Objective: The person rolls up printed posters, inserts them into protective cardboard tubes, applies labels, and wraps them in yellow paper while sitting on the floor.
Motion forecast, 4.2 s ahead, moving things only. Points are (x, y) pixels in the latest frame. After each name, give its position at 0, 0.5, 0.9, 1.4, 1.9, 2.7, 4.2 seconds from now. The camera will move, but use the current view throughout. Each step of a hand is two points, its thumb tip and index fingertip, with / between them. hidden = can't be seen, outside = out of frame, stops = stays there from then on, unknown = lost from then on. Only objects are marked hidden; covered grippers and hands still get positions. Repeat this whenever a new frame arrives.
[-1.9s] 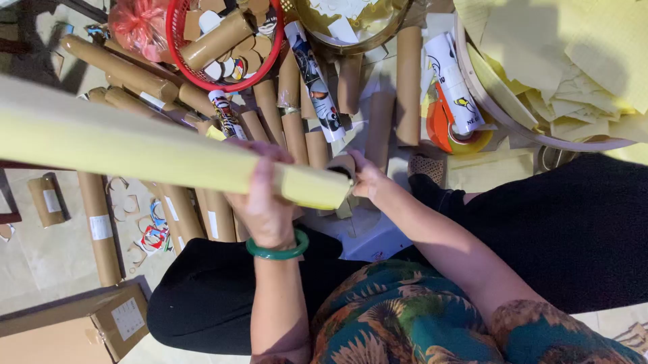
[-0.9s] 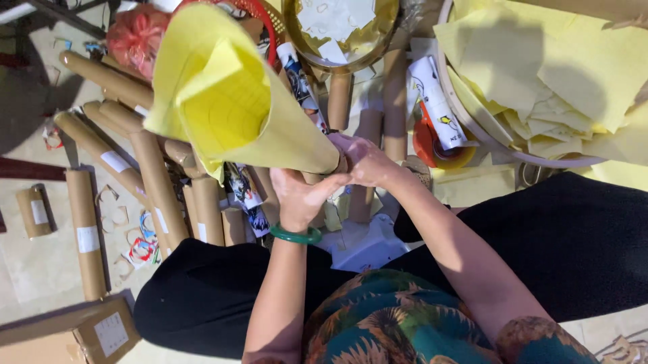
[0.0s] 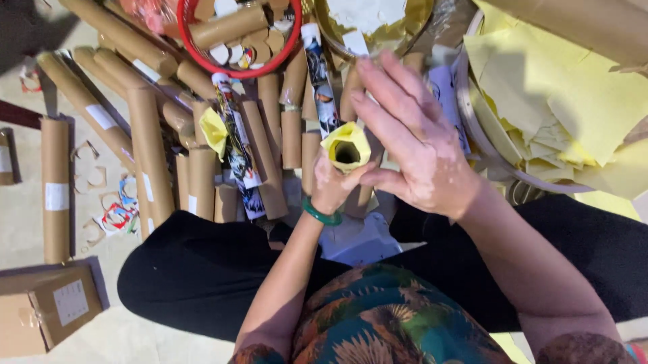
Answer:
yellow paper-wrapped roll: (346, 148) (351, 152) (360, 153) (366, 162) (353, 129) hidden hidden
brown cardboard tube: (344, 170) (351, 178) (357, 172) (364, 179) (347, 145) (172, 155) (195, 213)
rolled tiger-print poster: (236, 130) (236, 130) (236, 130) (236, 130) (236, 130) (236, 130) (297, 156)
brown cardboard tube: (412, 66) (412, 66) (412, 66) (412, 66) (412, 66) (412, 66) (379, 103)
left hand: (371, 165)/(345, 137) (377, 168)/(365, 143) (360, 162)/(360, 131) (357, 168)/(358, 145) (364, 160)/(335, 130) (207, 154)/(194, 148) (306, 172)/(310, 168)
right hand: (356, 181)/(359, 91) (370, 150)/(366, 136) (366, 155)/(364, 134) (362, 164)/(369, 148) (350, 123)/(339, 112) (377, 66)/(370, 66) (389, 126)/(376, 126)

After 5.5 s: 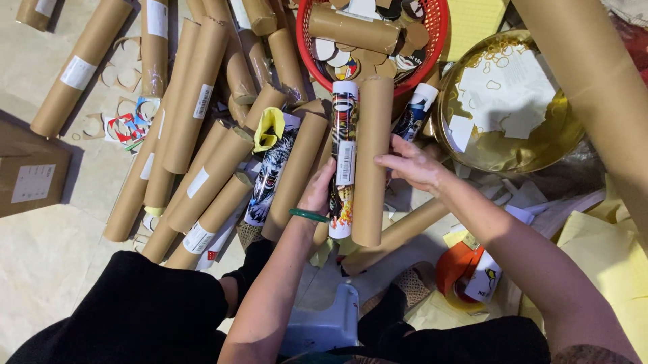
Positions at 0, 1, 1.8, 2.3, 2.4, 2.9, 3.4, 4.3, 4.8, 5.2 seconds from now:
rolled tiger-print poster: (343, 160) (370, 184) (370, 162) (325, 90) stops
brown cardboard tube: (373, 162) (380, 145) stops
white barcode shipping label: (346, 163) (374, 176) (390, 166) (409, 119) (397, 122) (379, 128) (378, 132) (391, 179) (350, 137) (372, 165)
white label backing paper: hidden hidden hidden hidden hidden hidden hidden hidden (494, 144) (536, 135)
left hand: (332, 159)/(352, 160) (357, 168)/(390, 183) (363, 177)/(370, 165) (380, 139)/(368, 114) (390, 148)/(395, 136) (374, 135)/(379, 124) (373, 137)/(381, 128) (400, 170)/(399, 164) (331, 150)/(334, 152) (405, 221)/(409, 207)
right hand: (378, 159)/(373, 140) (399, 128)/(405, 123) (404, 181)/(409, 172) (424, 129)/(417, 126) (413, 138)/(407, 138) (418, 145)/(414, 148) (416, 155)/(413, 155) (408, 174)/(414, 167) (491, 143)/(487, 143) (399, 159)/(393, 156)

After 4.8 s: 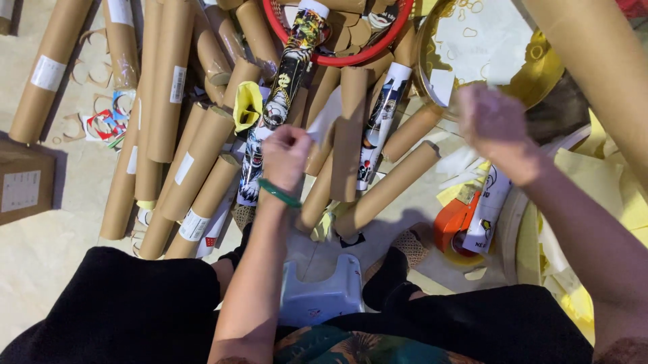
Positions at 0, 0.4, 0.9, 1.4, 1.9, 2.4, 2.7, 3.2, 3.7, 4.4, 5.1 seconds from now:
rolled tiger-print poster: (290, 69) (290, 69) (290, 69) (290, 69) (294, 60) (402, 124) (412, 143) (339, 111) (350, 124) (349, 112) (351, 120)
brown cardboard tube: (348, 134) (348, 134) (348, 129) (378, 141) (419, 157) (381, 157) (357, 157) stops
white barcode shipping label: (324, 119) (351, 145) (359, 148) (378, 150) (408, 166) hidden hidden hidden (372, 164) stops
white label backing paper: (468, 104) (507, 89) stops
left hand: (307, 135)/(310, 137) (391, 195)/(392, 181) (362, 179)/(337, 144) (375, 185)/(362, 154) (310, 84)/(272, 48) (367, 121)/(383, 131) (391, 142)/(391, 141) (306, 87)/(324, 85) (298, 82)/(322, 91) (323, 81)/(335, 66) (320, 101)/(318, 96)
right hand: (465, 104)/(461, 105) (377, 135)/(370, 132) (381, 141)/(375, 136) (373, 155)/(368, 130) (415, 152)/(417, 141) (403, 103)/(407, 73) (416, 101)/(423, 94) (425, 125)/(416, 129) (407, 165)/(388, 152) (402, 131)/(392, 133) (494, 162)/(477, 154)

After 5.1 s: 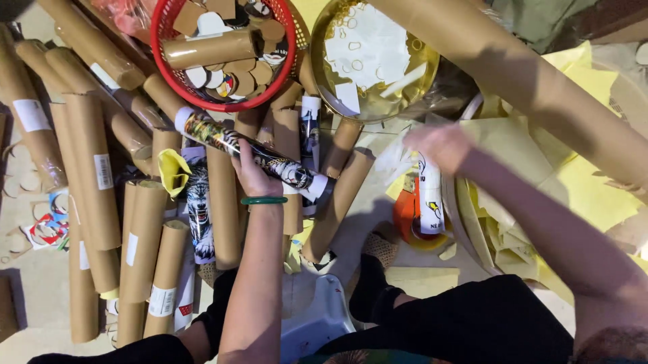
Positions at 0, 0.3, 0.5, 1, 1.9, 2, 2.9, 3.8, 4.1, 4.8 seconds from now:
rolled tiger-print poster: (253, 155) (281, 154) (297, 154) (348, 146) (316, 131) (320, 145) (164, 115) (173, 328) (110, 318) (301, 213)
long yellow paper sheet: (501, 162) (492, 173) (471, 156) (428, 142) (481, 126) (438, 107) (210, 161) (311, 308) (244, 327) (309, 301)
small yellow grid paper sheet: hidden hidden hidden (414, 123) (384, 58) (369, 54) stops
left hand: (241, 141)/(241, 137) (282, 144)/(276, 136) (299, 148)/(300, 139) (354, 167)/(349, 132) (295, 114)/(318, 102) (303, 128)/(329, 111) (147, 77)/(186, 66) (177, 314)/(180, 283) (143, 314)/(121, 280) (314, 230)/(303, 199)
right hand: (422, 143)/(405, 141) (457, 124)/(458, 122) (444, 96)/(451, 91) (403, 98)/(408, 93) (490, 117)/(481, 111) (475, 95)/(462, 87) (290, 65)/outside (395, 342)/(355, 333) (332, 213)/(324, 154) (354, 153)/(345, 141)

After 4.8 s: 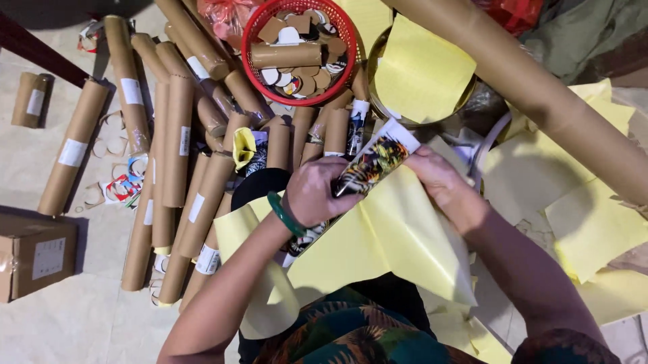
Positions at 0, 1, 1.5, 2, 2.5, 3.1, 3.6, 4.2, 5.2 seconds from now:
rolled tiger-print poster: (346, 190) (381, 185) (330, 175) (313, 156) (337, 229) (336, 238) (345, 235) (347, 241) (313, 243)
long yellow paper sheet: (354, 243) (357, 243) (379, 227) (346, 215) (341, 202) (342, 198) (342, 198) (348, 205) (324, 210)
small yellow grid paper sheet: (423, 71) (423, 71) (423, 71) (423, 71) (423, 71) (423, 71) (423, 71) (423, 71) (432, 49)
left hand: (360, 199)/(354, 173) (389, 197)/(379, 170) (341, 186)/(337, 166) (320, 171)/(306, 150) (362, 235)/(356, 193) (348, 242)/(356, 200) (289, 258)/(316, 218) (246, 239)/(251, 233) (312, 253)/(319, 221)
right hand: (396, 153)/(388, 144) (400, 160)/(398, 152) (448, 178)/(434, 173) (434, 181)/(426, 147) (438, 209)/(430, 196) (441, 207)/(450, 181) (399, 247)/(391, 244) (396, 255)/(394, 248) (465, 51)/(484, 26)

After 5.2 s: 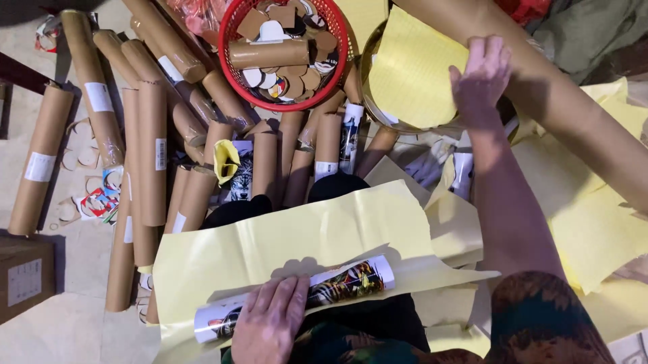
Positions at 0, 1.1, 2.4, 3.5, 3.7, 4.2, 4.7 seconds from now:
rolled tiger-print poster: (294, 298) (300, 283) (311, 303) (280, 271) (325, 256) hidden hidden
long yellow paper sheet: (299, 258) (299, 258) (299, 258) (320, 254) (327, 255) (322, 259) (326, 223)
small white card: hidden (377, 110) (324, 235) hidden hidden hidden hidden
left hand: (294, 309)/(300, 273) (301, 295)/(304, 259) (309, 316)/(316, 279) (323, 300)/(319, 258) (331, 312)/(326, 246) (282, 274)/(283, 252) (302, 251)/(298, 220)
right hand: (453, 68)/(472, 43) (378, 116)/(378, 98) (351, 234)/(350, 231) (353, 312)/(331, 292) (345, 290)/(326, 272) (359, 280)/(356, 243) (346, 240)/(330, 213)

